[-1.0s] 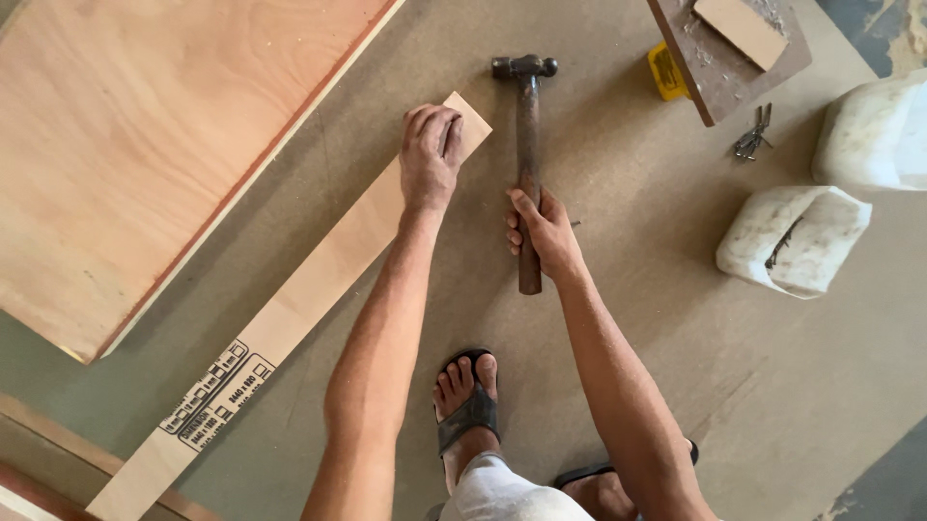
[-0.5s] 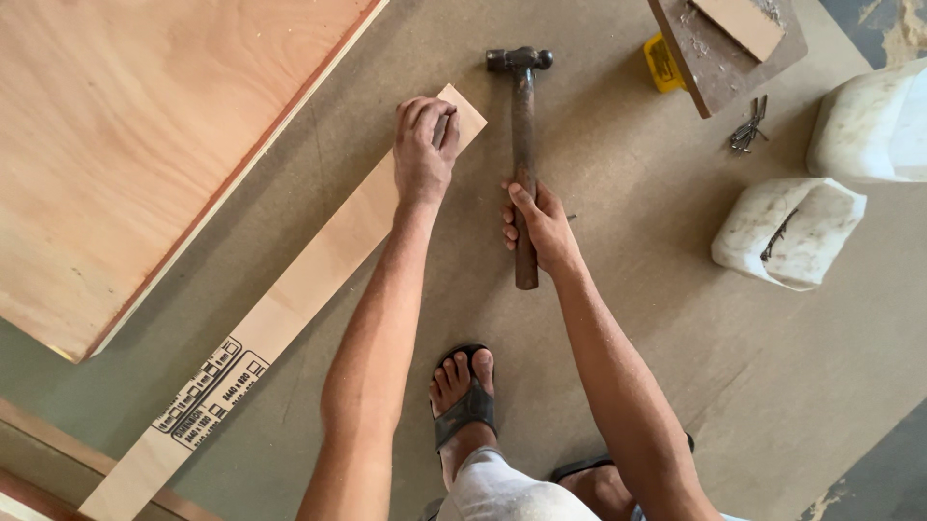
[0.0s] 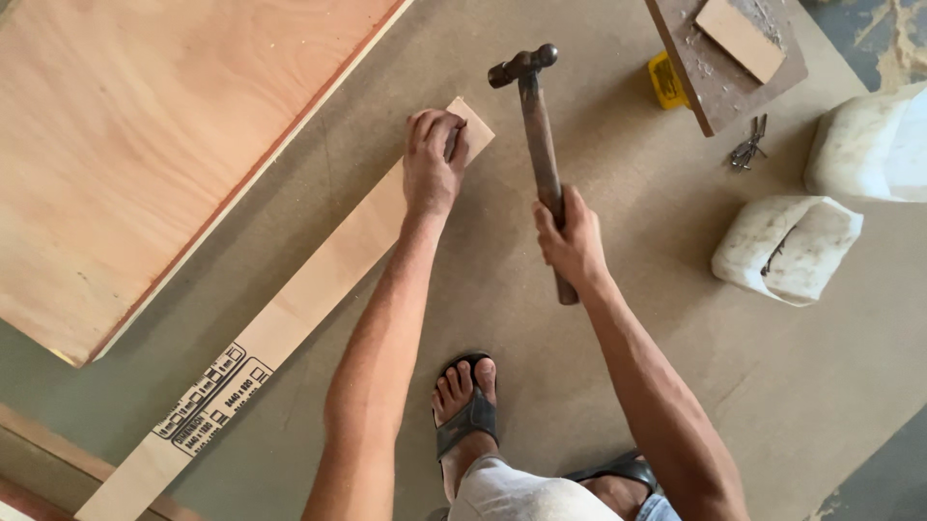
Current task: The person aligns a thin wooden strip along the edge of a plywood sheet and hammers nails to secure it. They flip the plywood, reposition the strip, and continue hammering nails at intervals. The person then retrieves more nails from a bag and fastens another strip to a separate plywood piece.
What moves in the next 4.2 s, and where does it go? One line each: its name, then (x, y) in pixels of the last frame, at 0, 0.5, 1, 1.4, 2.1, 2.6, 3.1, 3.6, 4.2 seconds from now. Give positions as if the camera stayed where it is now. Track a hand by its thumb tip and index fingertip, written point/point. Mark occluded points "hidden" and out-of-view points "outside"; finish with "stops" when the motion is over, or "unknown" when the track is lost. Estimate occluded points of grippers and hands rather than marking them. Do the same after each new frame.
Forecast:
ball-peen hammer with wooden handle: (542, 152) (536, 157) (535, 154) (554, 142) (527, 132) (604, 131) (539, 154) (608, 174) (517, 194)
thin wooden strip with printed label: (287, 316) (287, 316) (287, 316) (287, 316) (281, 297) (287, 305) (296, 298) (330, 283) (330, 283)
left hand: (467, 130)/(462, 126) (463, 130)/(459, 125) (463, 130)/(459, 126) (454, 155)/(449, 142) (449, 169)/(449, 153) (450, 172)/(449, 155) (456, 164)/(455, 148) (557, 234)/(553, 230) (358, 275)/(348, 270)
right hand: (539, 208)/(546, 203) (551, 224)/(567, 207) (545, 227)/(562, 211) (560, 215)/(581, 202) (533, 204)/(549, 194) (558, 212)/(574, 200) (540, 223)/(555, 217) (594, 215)/(601, 223) (521, 253)/(519, 252)

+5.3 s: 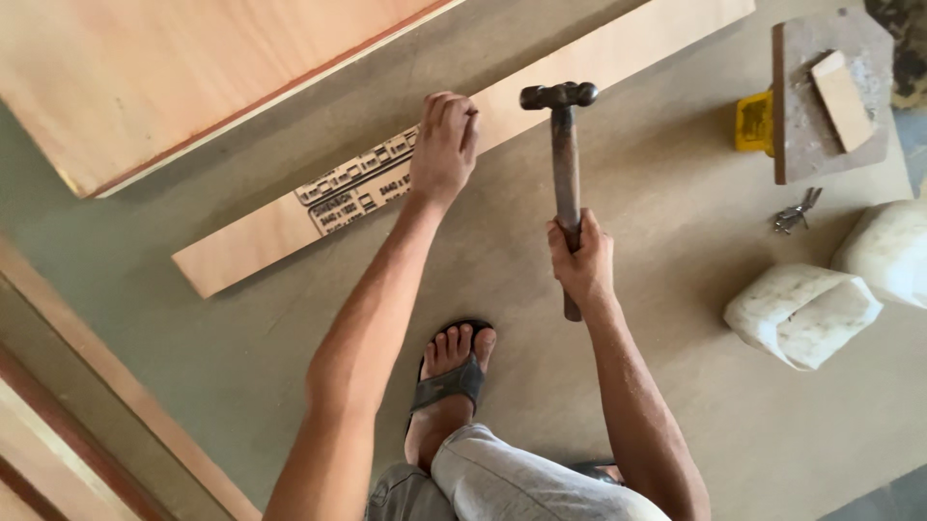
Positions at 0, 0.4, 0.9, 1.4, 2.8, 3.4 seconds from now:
ball-peen hammer with wooden handle: (565, 177) (565, 168) (553, 169) (545, 161) (552, 160) (636, 241)
thin wooden strip with printed label: (471, 130) (474, 134) (474, 134) (474, 134) (474, 134) (489, 148)
small metal nail: hidden hidden (482, 120) (482, 122) (492, 139) (492, 139)
left hand: (479, 117)/(473, 112) (484, 123)/(477, 117) (483, 124)/(476, 118) (481, 126)/(474, 119) (478, 151)/(471, 133) (457, 215)/(461, 178)
right hand: (553, 224)/(562, 230) (558, 219)/(572, 213) (558, 221)/(572, 214) (555, 218)/(571, 205) (559, 224)/(577, 213) (572, 261)/(585, 250)

